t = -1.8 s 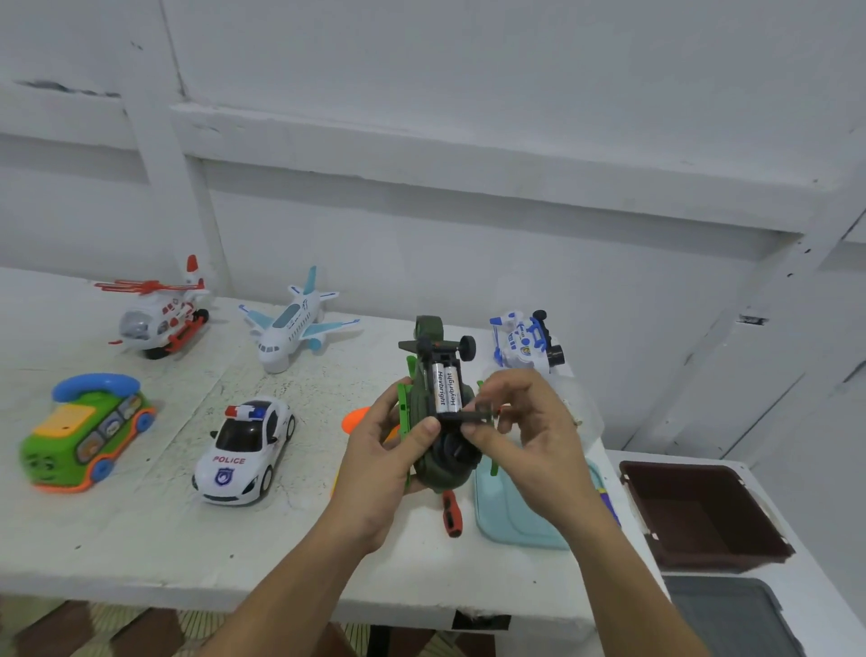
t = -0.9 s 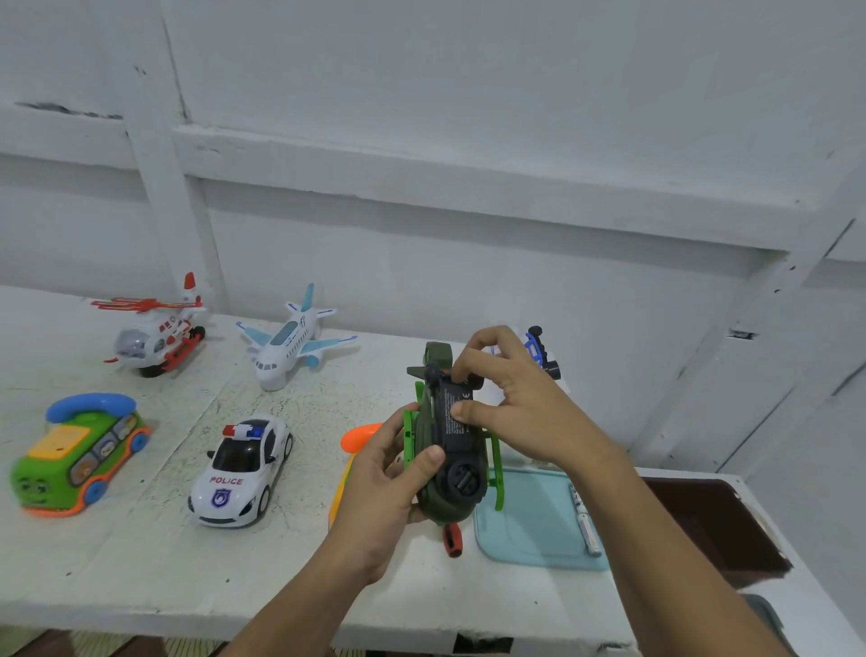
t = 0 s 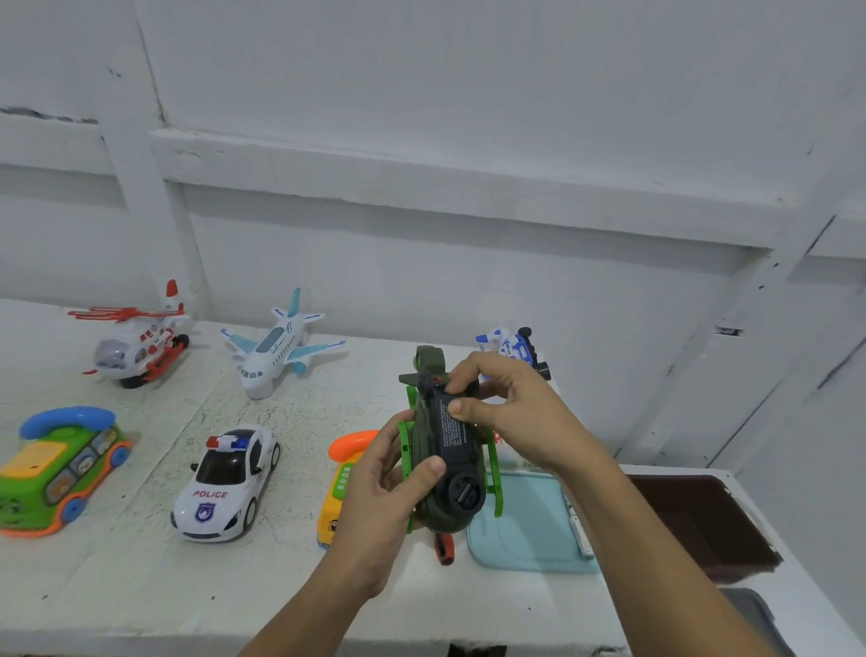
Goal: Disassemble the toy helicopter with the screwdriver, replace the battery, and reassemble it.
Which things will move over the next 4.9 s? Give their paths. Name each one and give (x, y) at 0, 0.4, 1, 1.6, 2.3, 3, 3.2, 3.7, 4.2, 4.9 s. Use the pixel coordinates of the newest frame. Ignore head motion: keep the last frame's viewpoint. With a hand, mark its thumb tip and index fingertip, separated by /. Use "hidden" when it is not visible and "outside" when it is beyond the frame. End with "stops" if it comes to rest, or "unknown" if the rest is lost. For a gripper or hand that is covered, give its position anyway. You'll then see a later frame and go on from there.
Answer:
green toy helicopter: (445, 447) (440, 434) (439, 441) (442, 451) (447, 452) (448, 445) (432, 440) (412, 439) (431, 447) (440, 453)
red-handled screwdriver: (444, 546) (444, 546) (444, 546) (444, 546) (444, 546) (444, 546) (444, 546) (448, 519) (579, 363) (544, 401)
left hand: (444, 467)/(429, 414) (436, 440)/(420, 403) (436, 448)/(422, 407) (443, 452)/(425, 405) (452, 447)/(426, 404) (451, 429)/(433, 401) (431, 423)/(416, 398) (409, 419)/(394, 395) (432, 430)/(417, 408) (445, 434)/(427, 409)
right hand: (446, 405)/(452, 399) (442, 402)/(452, 363) (452, 389)/(443, 390) (453, 411)/(446, 407) (457, 421)/(455, 412) (473, 391)/(476, 367) (493, 431)/(487, 431) (442, 519)/(469, 532) (585, 358)/(594, 343) (544, 390)/(549, 373)

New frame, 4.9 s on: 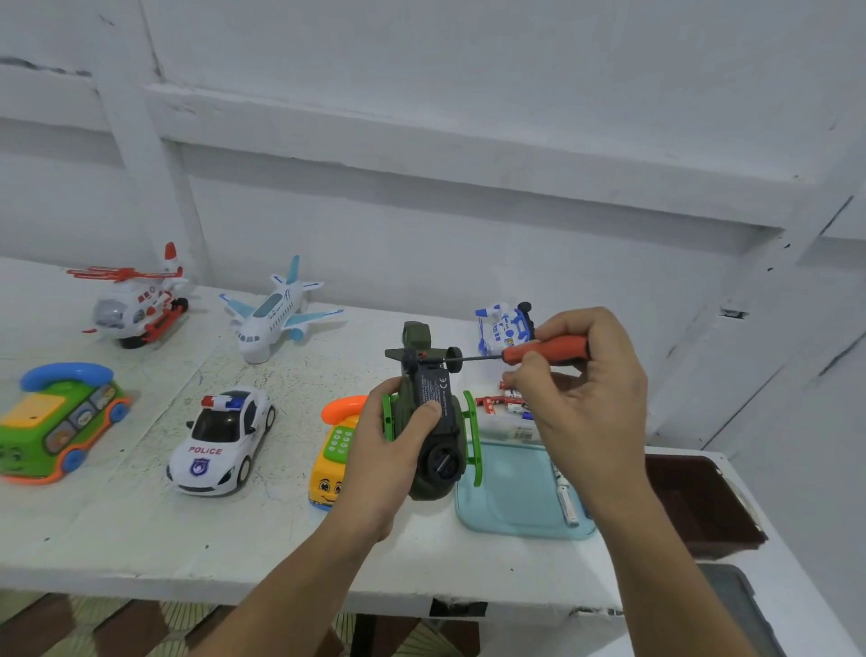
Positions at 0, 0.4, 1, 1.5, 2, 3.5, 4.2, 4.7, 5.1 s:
green toy helicopter: (429, 417) (433, 417) (447, 419) (452, 419) (456, 420) (397, 370) (396, 355) (397, 343) (405, 299)
red-handled screwdriver: (521, 354) (518, 358) (513, 313) (521, 319) (514, 313) (448, 486) (428, 476) (427, 485) (427, 485)
left hand: (435, 399)/(418, 374) (438, 399)/(418, 374) (452, 403)/(433, 378) (457, 401)/(438, 376) (459, 401)/(442, 379) (396, 354)/(386, 335) (400, 342)/(388, 318) (408, 325)/(395, 310) (345, 268)/(385, 262)
right hand: (532, 355)/(537, 337) (526, 359)/(531, 340) (504, 308)/(523, 277) (500, 295)/(527, 290) (518, 298)/(520, 268) (451, 496)/(466, 513) (411, 498)/(418, 506) (458, 346)/(450, 330) (381, 304)/(447, 283)

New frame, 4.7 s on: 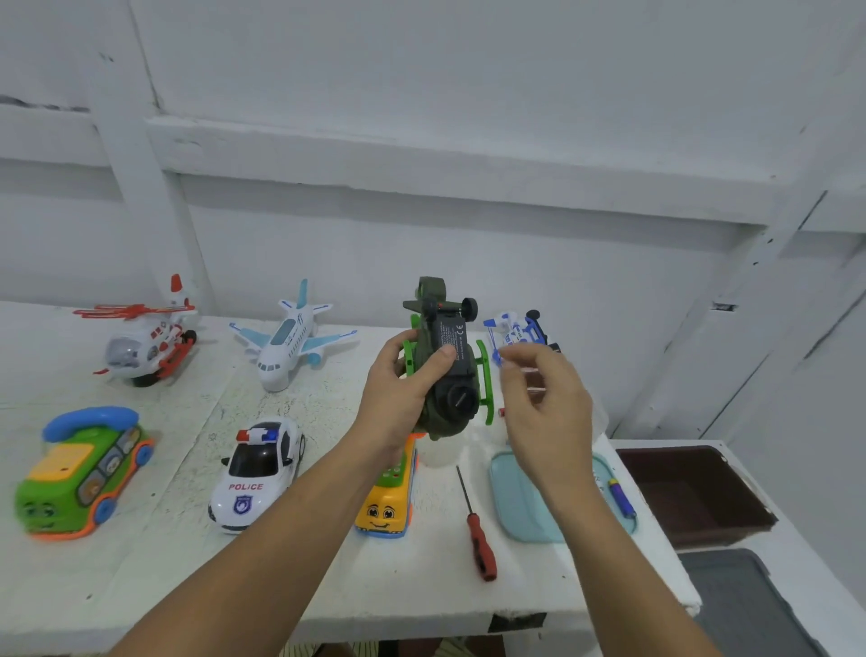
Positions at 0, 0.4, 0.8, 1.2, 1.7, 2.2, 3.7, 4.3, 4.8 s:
green toy helicopter: (444, 363) (451, 320) (460, 285) (433, 288) (420, 332) stops
white and blue toy helicopter: (518, 333) (518, 333) (518, 333) (518, 333) (518, 333) (518, 333) (529, 340) (533, 274) (491, 349)
left hand: (452, 345)/(433, 330) (388, 293)/(422, 284) (425, 297)/(403, 284) (423, 291)/(411, 278) (417, 327)/(406, 323) (412, 335)/(400, 330) (524, 339)/(517, 336) (524, 278)/(505, 263) (499, 352)/(469, 330)
right hand: (505, 362)/(496, 347) (427, 326)/(483, 300) (464, 300)/(486, 283) (447, 292)/(433, 294) (436, 333)/(425, 330) (432, 344)/(425, 340) (542, 344)/(536, 346) (561, 275)/(548, 259) (524, 363)/(507, 336)

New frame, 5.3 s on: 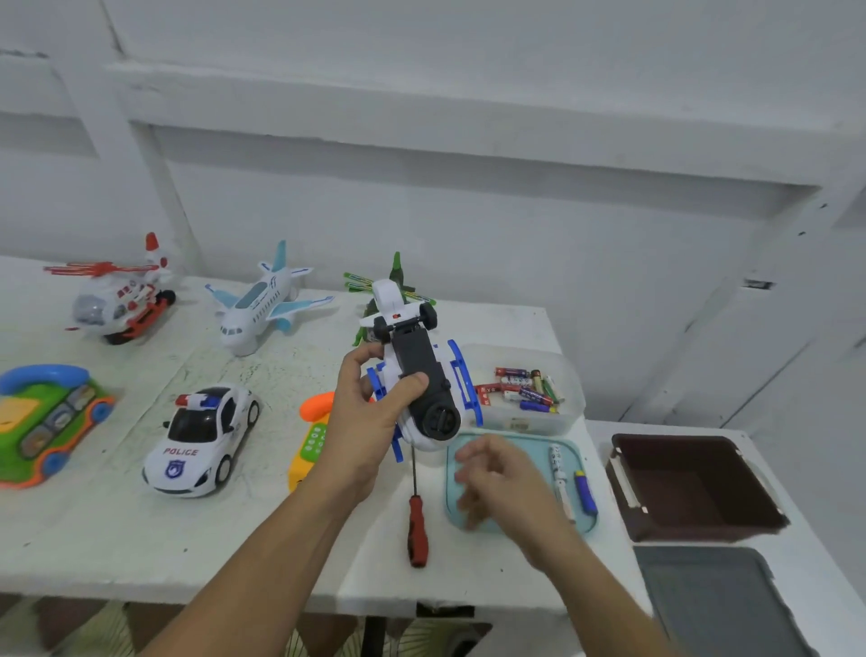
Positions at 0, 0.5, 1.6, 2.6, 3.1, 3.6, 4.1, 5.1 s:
red-handled screwdriver: (417, 512) (435, 524) (520, 355) (511, 295) (504, 289) (515, 285) (522, 286) (549, 297)
white and blue toy helicopter: (418, 370) (403, 403) (447, 426) (454, 408) (455, 401) (466, 401) (470, 400) (466, 386)
left hand: (419, 374)/(392, 345) (403, 400)/(373, 373) (451, 426)/(419, 387) (461, 405)/(429, 369) (468, 389)/(429, 353) (479, 396)/(440, 357) (482, 396)/(445, 357) (469, 385)/(439, 352)
right hand: (464, 469)/(458, 462) (439, 543)/(461, 548) (531, 346)/(541, 304) (491, 304)/(502, 229) (481, 288)/(493, 230) (509, 286)/(515, 217) (526, 291)/(519, 215) (516, 311)/(579, 242)

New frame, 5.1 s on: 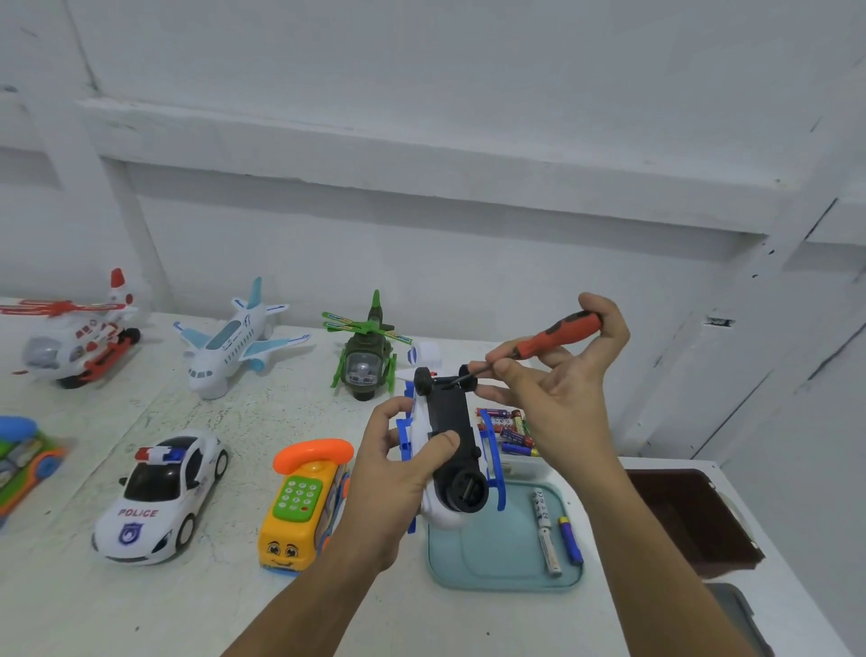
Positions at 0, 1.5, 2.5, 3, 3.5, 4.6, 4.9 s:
red-handled screwdriver: (530, 347) (554, 329) (556, 293) (581, 335) (584, 360) (539, 407) (555, 412)
white and blue toy helicopter: (449, 436) (463, 417) (484, 372) (484, 369) (486, 373) (475, 370) (476, 370)
white AA battery: hidden (463, 397) (500, 353) (520, 390) (542, 429) hidden hidden
green AA battery: hidden (467, 399) (487, 367) (483, 367) (484, 372) (476, 369) (496, 365)
left hand: (452, 435)/(421, 400) (445, 382)/(442, 372) (474, 339)/(467, 331) (476, 338)/(468, 330) (478, 345)/(468, 335) (467, 345)/(460, 339) (466, 345)/(458, 335)
right hand: (499, 362)/(559, 297) (522, 347)/(576, 283) (533, 309)/(572, 251) (558, 354)/(588, 288) (562, 361)/(602, 336) (531, 402)/(537, 434) (548, 406)/(559, 434)

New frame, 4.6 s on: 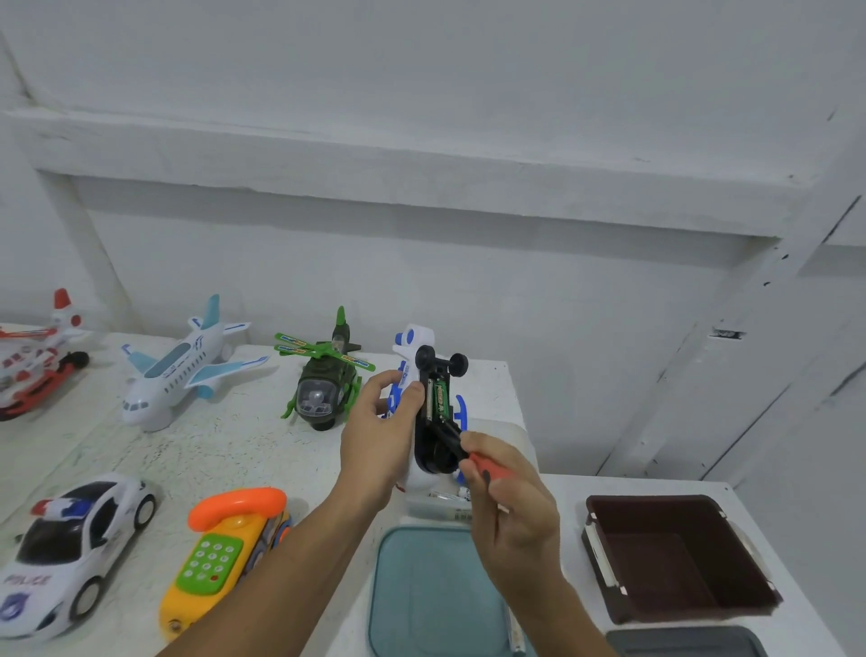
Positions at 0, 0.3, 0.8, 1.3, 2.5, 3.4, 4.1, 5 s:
red-handled screwdriver: (484, 463) (499, 474) (561, 423) (505, 362) (528, 352) (523, 368) (503, 416) hidden
white and blue toy helicopter: (428, 406) (428, 406) (431, 414) (426, 413) (434, 413) (429, 409) (409, 409) (377, 490)
green AA battery: (441, 398) (450, 401) (471, 488) stops
white AA battery: (430, 400) (430, 399) (431, 409) (425, 406) (451, 431) hidden hidden hidden
left hand: (418, 377)/(412, 369) (416, 377)/(408, 366) (418, 386)/(410, 371) (408, 386)/(406, 371) (424, 385)/(422, 371) (414, 379)/(410, 364) (385, 385)/(383, 368) (351, 454)/(345, 440)
right hand: (473, 459)/(482, 497) (490, 467)/(503, 503) (550, 406)/(599, 401) (490, 357)/(520, 332) (515, 346)/(541, 309) (524, 352)/(542, 338) (506, 410)/(519, 411) (503, 462)/(511, 473)

